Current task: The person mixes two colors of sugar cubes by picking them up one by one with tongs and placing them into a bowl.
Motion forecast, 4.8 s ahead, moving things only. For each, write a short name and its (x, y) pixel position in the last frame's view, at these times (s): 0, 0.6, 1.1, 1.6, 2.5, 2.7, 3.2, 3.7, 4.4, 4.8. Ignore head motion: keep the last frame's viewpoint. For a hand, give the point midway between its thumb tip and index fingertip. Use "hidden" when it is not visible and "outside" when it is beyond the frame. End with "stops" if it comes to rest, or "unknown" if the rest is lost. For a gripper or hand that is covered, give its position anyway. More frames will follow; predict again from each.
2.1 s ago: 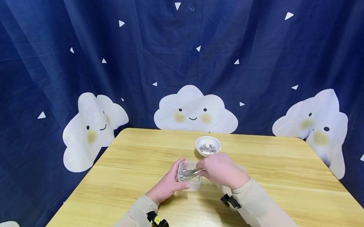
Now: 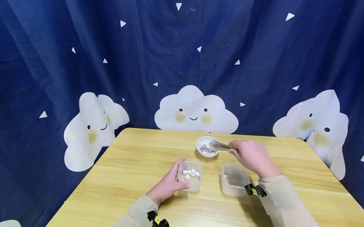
metal tongs: (224, 146) (223, 142) (209, 153) (200, 169) (193, 171) (193, 171) (196, 171) (196, 169) (199, 165) (197, 167)
right hand: (229, 150) (230, 148) (217, 159) (208, 170) (200, 170) (200, 171) (204, 174) (204, 174) (207, 169) (204, 170)

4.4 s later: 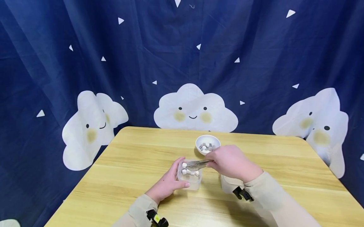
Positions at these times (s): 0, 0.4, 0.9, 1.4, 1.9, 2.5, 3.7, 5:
metal tongs: (198, 164) (197, 166) (196, 168) (195, 169) (193, 169) (192, 169) (195, 167) (221, 145)
white sugar cube: (184, 165) (182, 169) (184, 172) (184, 171) hidden hidden (184, 170) (210, 148)
right hand: (207, 168) (204, 169) (204, 171) (203, 170) (201, 171) (199, 172) (202, 170) (229, 150)

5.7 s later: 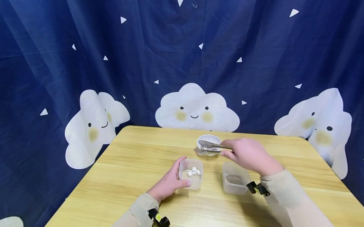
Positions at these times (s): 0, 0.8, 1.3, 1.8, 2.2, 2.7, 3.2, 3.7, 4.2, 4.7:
metal tongs: (213, 147) (198, 169) (195, 170) (195, 169) (194, 170) (195, 166) (207, 153) (220, 146) (223, 144) (212, 150)
white sugar cube: hidden hidden hidden (184, 175) (184, 175) (184, 169) (193, 154) (206, 145) hidden hidden
right hand: (220, 152) (205, 173) (201, 174) (201, 172) (201, 172) (203, 169) (215, 157) (227, 150) (229, 147) (220, 153)

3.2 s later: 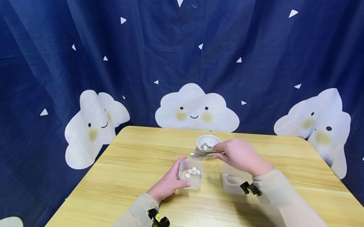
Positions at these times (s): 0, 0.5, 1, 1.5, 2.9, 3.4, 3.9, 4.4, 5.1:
metal tongs: (206, 153) (220, 146) (222, 144) (212, 150) (195, 172) (194, 171) (195, 169) (200, 158) (217, 145)
white sugar cube: (193, 154) (206, 145) hidden hidden hidden hidden hidden hidden hidden
white sugar cube: (188, 176) (188, 176) (188, 176) (188, 176) (188, 176) (186, 175) (186, 171) (189, 160) (207, 145)
right hand: (214, 157) (227, 150) (229, 147) (219, 153) (204, 174) (202, 173) (203, 172) (208, 162) (226, 150)

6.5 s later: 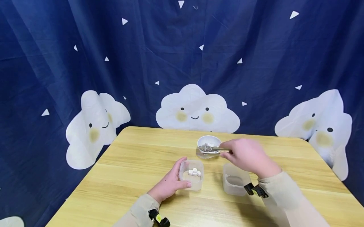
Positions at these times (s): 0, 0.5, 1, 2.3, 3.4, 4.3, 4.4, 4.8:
metal tongs: (213, 150) (202, 165) (198, 168) (198, 163) (223, 144) (218, 146) (215, 148) (204, 161)
white sugar cube: (195, 170) (195, 170) (195, 170) (190, 165) (215, 146) hidden hidden hidden
right hand: (219, 154) (211, 167) (206, 171) (207, 166) (230, 149) (225, 151) (222, 152) (213, 164)

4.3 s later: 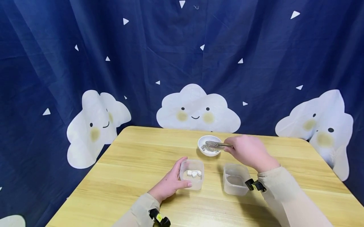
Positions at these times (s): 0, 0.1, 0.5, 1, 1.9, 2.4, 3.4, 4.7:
metal tongs: (218, 146) (216, 148) (205, 161) (197, 168) (197, 166) (204, 155) (218, 142) (199, 167)
white sugar cube: (195, 174) (195, 174) (195, 174) (193, 172) (191, 169) (194, 157) (211, 144) hidden
right hand: (226, 151) (223, 152) (214, 164) (205, 170) (205, 169) (214, 160) (226, 147) (207, 170)

